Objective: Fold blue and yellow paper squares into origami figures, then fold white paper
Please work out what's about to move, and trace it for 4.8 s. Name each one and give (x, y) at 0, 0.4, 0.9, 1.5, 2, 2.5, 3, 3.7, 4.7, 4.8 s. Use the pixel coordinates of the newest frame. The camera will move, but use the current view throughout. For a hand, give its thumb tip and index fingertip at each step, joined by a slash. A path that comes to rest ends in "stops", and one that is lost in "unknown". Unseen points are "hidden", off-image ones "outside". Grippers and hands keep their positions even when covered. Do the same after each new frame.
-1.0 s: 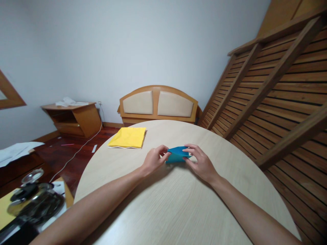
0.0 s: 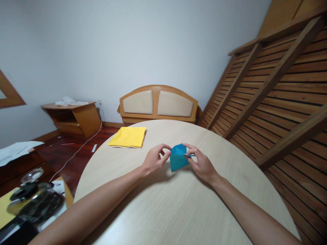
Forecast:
blue origami paper: (178, 157) (179, 160) (177, 150) (179, 155) (175, 155) (177, 150) (178, 153) (180, 152) (176, 156) (175, 157)
left hand: (171, 152)/(172, 151) (172, 156)/(173, 157) (169, 144)/(164, 149) (165, 142)/(160, 146) (161, 143)/(157, 136) (170, 153)/(172, 149) (169, 152)/(169, 149) (166, 150)/(168, 150) (169, 159)/(173, 154) (170, 157)/(173, 152)
right hand: (187, 156)/(186, 156) (187, 155)/(187, 155) (186, 154)/(186, 148) (188, 150)/(187, 147) (181, 163)/(181, 151) (181, 157)/(179, 152) (189, 151)/(186, 150) (192, 149)/(188, 148) (190, 159)/(180, 156) (188, 160)/(178, 157)

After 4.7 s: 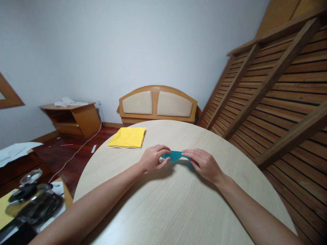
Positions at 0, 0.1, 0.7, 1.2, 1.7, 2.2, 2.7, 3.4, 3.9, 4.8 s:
blue origami paper: (176, 156) (174, 157) (178, 159) (173, 165) (170, 164) (169, 165) (169, 165) (173, 169) (170, 164) (174, 172)
left hand: (169, 159)/(173, 154) (170, 157)/(173, 151) (170, 154)/(170, 154) (170, 152)/(170, 152) (168, 149)/(168, 150) (165, 151)/(168, 152) (168, 152)/(169, 152) (174, 156)/(173, 157) (170, 149)/(167, 154) (176, 155)/(176, 159)
right hand: (189, 158)/(180, 155) (188, 159)/(178, 157) (187, 154)/(184, 150) (184, 156)/(183, 153) (184, 160)/(182, 157) (183, 172)/(175, 165) (180, 169)/(176, 167) (179, 160)/(179, 162) (180, 158)/(183, 166) (178, 160)/(179, 162)

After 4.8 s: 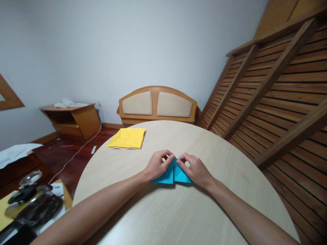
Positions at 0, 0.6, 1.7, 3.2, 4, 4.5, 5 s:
blue origami paper: (173, 173) (178, 170) (182, 169) (175, 163) (174, 162) (174, 161) (180, 170)
left hand: (175, 156)/(175, 160) (176, 160)/(173, 164) (176, 161)/(176, 163) (171, 166)/(172, 163) (171, 171)/(174, 166) (175, 179)/(178, 163) (177, 187)/(180, 172)
right hand: (177, 161)/(178, 163) (181, 157)/(181, 160) (185, 154)/(184, 156) (184, 160)/(182, 162) (179, 171)/(176, 165) (175, 178)/(174, 160) (184, 166)/(183, 170)

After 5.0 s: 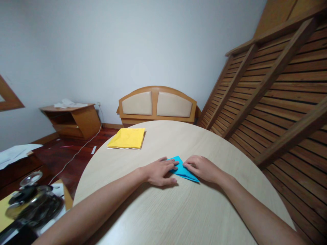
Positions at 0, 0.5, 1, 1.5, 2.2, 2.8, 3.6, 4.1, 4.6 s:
blue origami paper: (180, 169) (179, 170) (177, 168) (178, 178) (185, 191) (177, 178) (170, 164) (179, 169) (175, 162)
left hand: (177, 186)/(180, 171) (177, 176)/(178, 169) (176, 174)/(176, 167) (173, 183)/(181, 174) (178, 199)/(188, 188) (171, 182)/(182, 175) (166, 168)/(174, 163) (175, 179)/(179, 174) unknown
right hand: (184, 165)/(183, 169) (182, 173)/(177, 159) (181, 184)/(177, 159) (181, 167)/(176, 166) (181, 169)/(175, 163) (183, 168)/(177, 161) (181, 169)/(176, 161) (183, 167)/(180, 157) (180, 173)/(179, 156)

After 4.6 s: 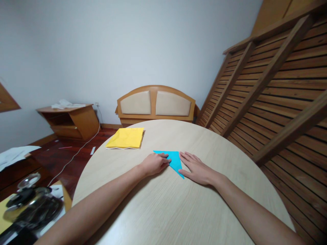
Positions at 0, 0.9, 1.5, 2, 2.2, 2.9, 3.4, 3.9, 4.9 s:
blue origami paper: (174, 161) (173, 158) (172, 157) (173, 158) (173, 160) (175, 162) (175, 157) (180, 153) (186, 163)
right hand: (179, 172)/(178, 155) (181, 166)/(178, 161) (182, 163)/(178, 161) (183, 162)/(178, 160) (180, 164)/(177, 163) (179, 163)/(176, 162) (183, 155)/(179, 154) (183, 152)/(182, 154) (188, 152)/(183, 153)

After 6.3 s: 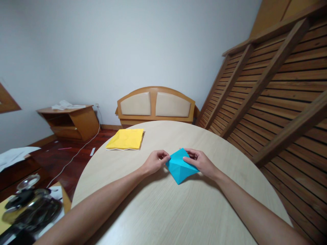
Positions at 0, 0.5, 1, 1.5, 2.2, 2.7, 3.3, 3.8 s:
blue origami paper: (181, 166) (176, 164) (176, 168) (179, 165) (174, 159) (173, 159) (174, 165) (175, 174)
left hand: (172, 157)/(170, 160) (170, 156)/(169, 159) (172, 156)/(167, 159) (173, 154)/(167, 159) (165, 155)/(163, 158) (166, 162)/(168, 157) (169, 168)/(173, 169) (165, 169)/(174, 173)
right hand: (183, 158)/(179, 150) (180, 161)/(176, 154) (180, 160)/(179, 148) (179, 163)/(182, 145) (185, 156)/(185, 148) (175, 172)/(171, 164) (180, 177)/(175, 178) (189, 173)/(174, 168)

